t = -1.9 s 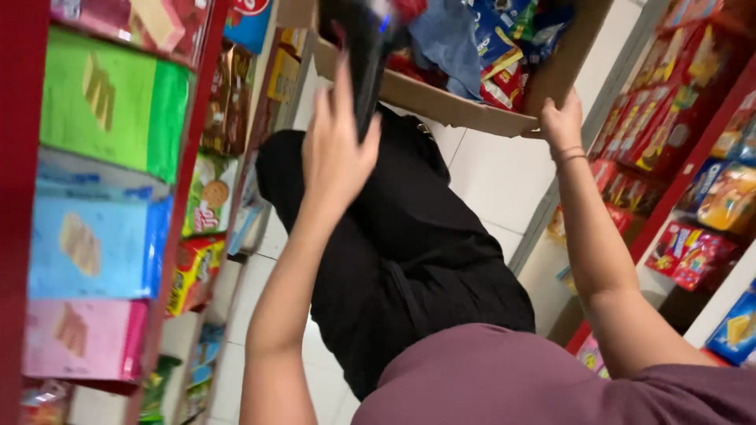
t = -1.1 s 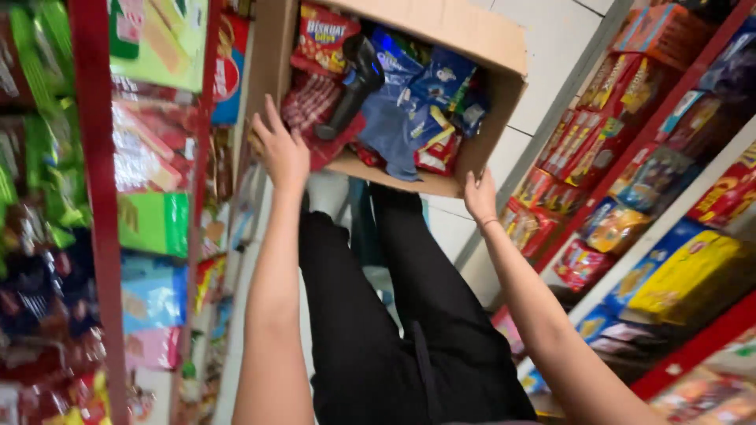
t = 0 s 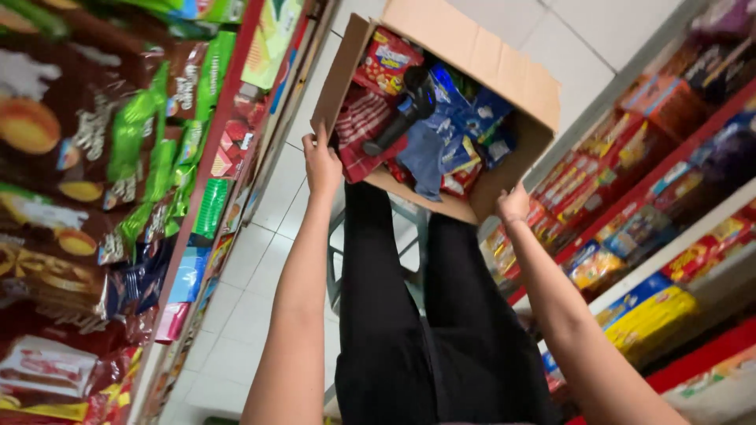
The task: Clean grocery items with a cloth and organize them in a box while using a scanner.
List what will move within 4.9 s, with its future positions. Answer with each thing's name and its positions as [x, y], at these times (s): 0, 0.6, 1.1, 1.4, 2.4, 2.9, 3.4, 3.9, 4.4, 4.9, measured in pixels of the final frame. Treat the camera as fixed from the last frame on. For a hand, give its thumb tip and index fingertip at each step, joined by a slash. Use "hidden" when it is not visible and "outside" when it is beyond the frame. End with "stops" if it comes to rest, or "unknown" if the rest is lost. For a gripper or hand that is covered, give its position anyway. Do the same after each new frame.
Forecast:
open cardboard box: [431, 118] [405, 149] [391, 165] [400, 163] [397, 264] [396, 262] [358, 323] [330, 379] [330, 378] [352, 415]
green plastic stool: [402, 254] [402, 254] [402, 254] [337, 385] hidden hidden hidden hidden [293, 384] [293, 384]
left hand: [327, 150]/[317, 118] [433, 201]/[398, 198] [391, 275]/[398, 257] [399, 302]/[393, 279] [446, 259]/[425, 257] [444, 232]/[441, 228] [403, 292]/[391, 285] [374, 331]/[368, 334] [390, 312]/[393, 311] [393, 341]/[394, 337]
right hand: [502, 188]/[513, 175] [514, 161]/[523, 146] [504, 135]/[501, 102] [514, 122]/[504, 99] [497, 115]/[477, 83] [487, 135]/[460, 113] [423, 183]/[398, 170] [358, 274]/[339, 263] [351, 267]/[337, 259] [371, 305]/[363, 294]

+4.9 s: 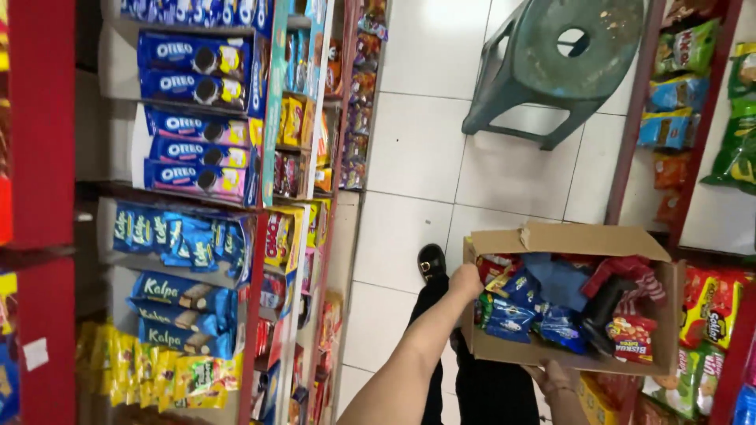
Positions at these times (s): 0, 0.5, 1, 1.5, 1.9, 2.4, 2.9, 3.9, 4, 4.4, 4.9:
open cardboard box: [569, 301] [613, 215] [607, 222] [603, 247] [603, 226] [638, 165] [638, 165] [638, 165] [638, 165] [638, 165] [656, 201]
brown stool: hidden hidden [504, 188] [541, 196] stops
left hand: [477, 283]/[473, 277] [499, 207]/[496, 203] [493, 224]/[491, 216] [461, 187]/[464, 178] [456, 42]/[451, 27] outside outside outside outside [588, 43]/[621, 49] [582, 43]/[596, 72]
right hand: [542, 359]/[548, 350] [564, 286]/[577, 271] [564, 297]/[579, 292] [558, 282]/[558, 293] [534, 227]/[533, 230] [584, 189]/[581, 194] [607, 130]/[602, 130] unknown

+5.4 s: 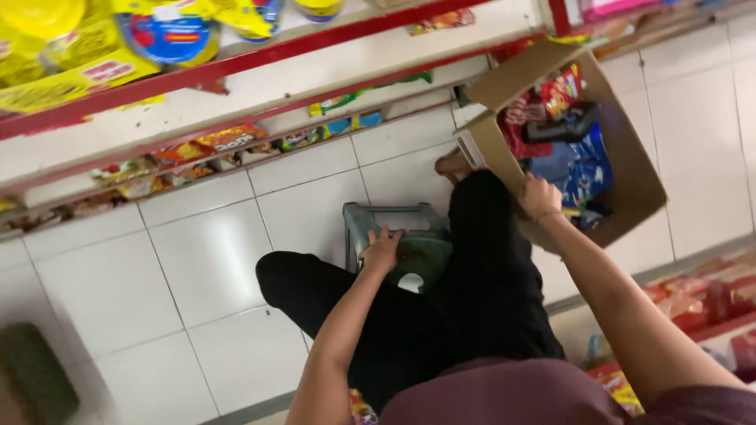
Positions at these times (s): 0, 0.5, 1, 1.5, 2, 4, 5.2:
open cardboard box: [561, 148] [584, 154] [604, 168] [636, 168] [656, 166] stops
green plastic stool: [404, 254] [397, 229] [404, 233] [409, 232] [442, 239] stops
blue cloth: [549, 165] [549, 165] [549, 165] [549, 165] [568, 159] [522, 113] [554, 121]
red checked cloth: [524, 124] [524, 124] [524, 124] [524, 124] [524, 124] [570, 106] [570, 93]
left hand: [390, 261]/[403, 230] [397, 258]/[409, 227] [401, 255]/[412, 230] [402, 254]/[408, 225] [434, 212]/[429, 188] [555, 130]/[588, 97] [581, 107]/[577, 90]
right hand: [521, 190]/[527, 183] [527, 185]/[532, 172] [534, 176]/[547, 165] [554, 155]/[565, 149] [568, 158]/[593, 139] [609, 151]/[620, 121] [552, 170]/[559, 129]

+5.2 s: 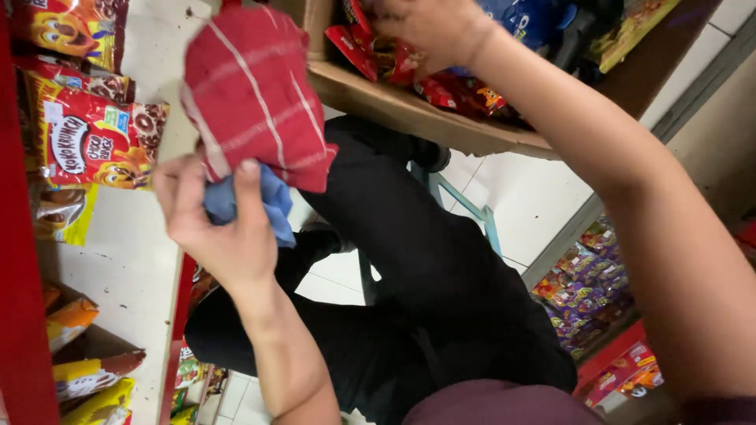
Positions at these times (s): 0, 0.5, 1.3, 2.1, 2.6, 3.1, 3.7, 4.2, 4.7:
blue cloth: [254, 201] [252, 226] [241, 221] [322, 49] [408, 80] [382, 82] [357, 69] [355, 87] [356, 58]
red checked cloth: [257, 97] [260, 125] [236, 118] [360, 27] [410, 32] [365, 89] stops
yellow snack pouch: hidden [408, 46] [408, 46] [408, 46] hidden hidden [452, 59] [451, 34] [431, 25]
red and white snack packets: hidden hidden [542, 53] [590, 58] [562, 69] [598, 60] [660, 68] [644, 67] [641, 59]
left hand: [250, 164]/[220, 156] [260, 193]/[226, 176] [248, 182]/[209, 173] [331, 38]/[313, 2] [461, 92]/[461, 89] [433, 106]/[443, 85] [419, 77]/[416, 52] [412, 52]/[406, 27] [388, 1]/[373, 42]
right hand: [415, 82]/[371, 28] [464, 43]/[446, 31] [579, 58]/[555, 47] [640, 58]/[631, 39] [620, 87]/[604, 75] [514, 90]/[514, 77] [573, 89]/[564, 72] [534, 70]/[544, 61] [531, 74]/[547, 65]

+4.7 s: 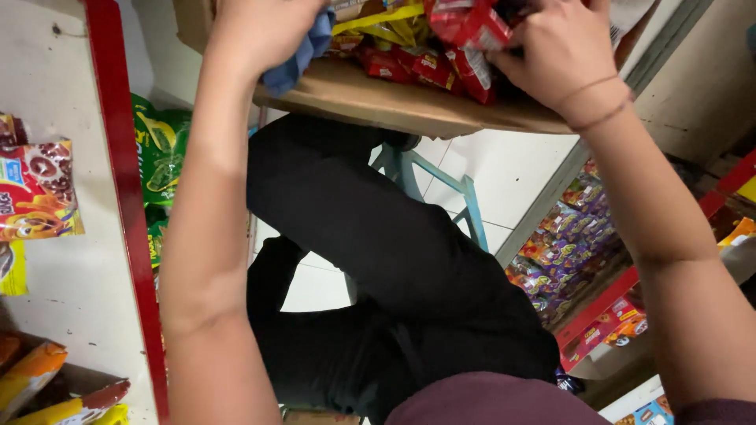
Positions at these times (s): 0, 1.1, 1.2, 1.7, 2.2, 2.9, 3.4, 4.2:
blue cloth: [298, 57] [286, 370] [271, 387] outside outside outside outside [328, 402]
yellow snack pouch: [376, 14] [381, 361] [348, 403] outside outside [337, 412] outside outside
red and white snack packets: [626, 21] [531, 42] stops
left hand: outside/[315, 33] [356, 398]/[243, 368] [343, 396]/[270, 401] outside outside outside outside [344, 406]/[339, 411]
right hand: [503, 50]/[520, 37] [355, 355]/[346, 269] [335, 387]/[310, 303] outside/[222, 401] outside [344, 372]/[342, 359] [278, 394]/[279, 372] outside/[275, 336]

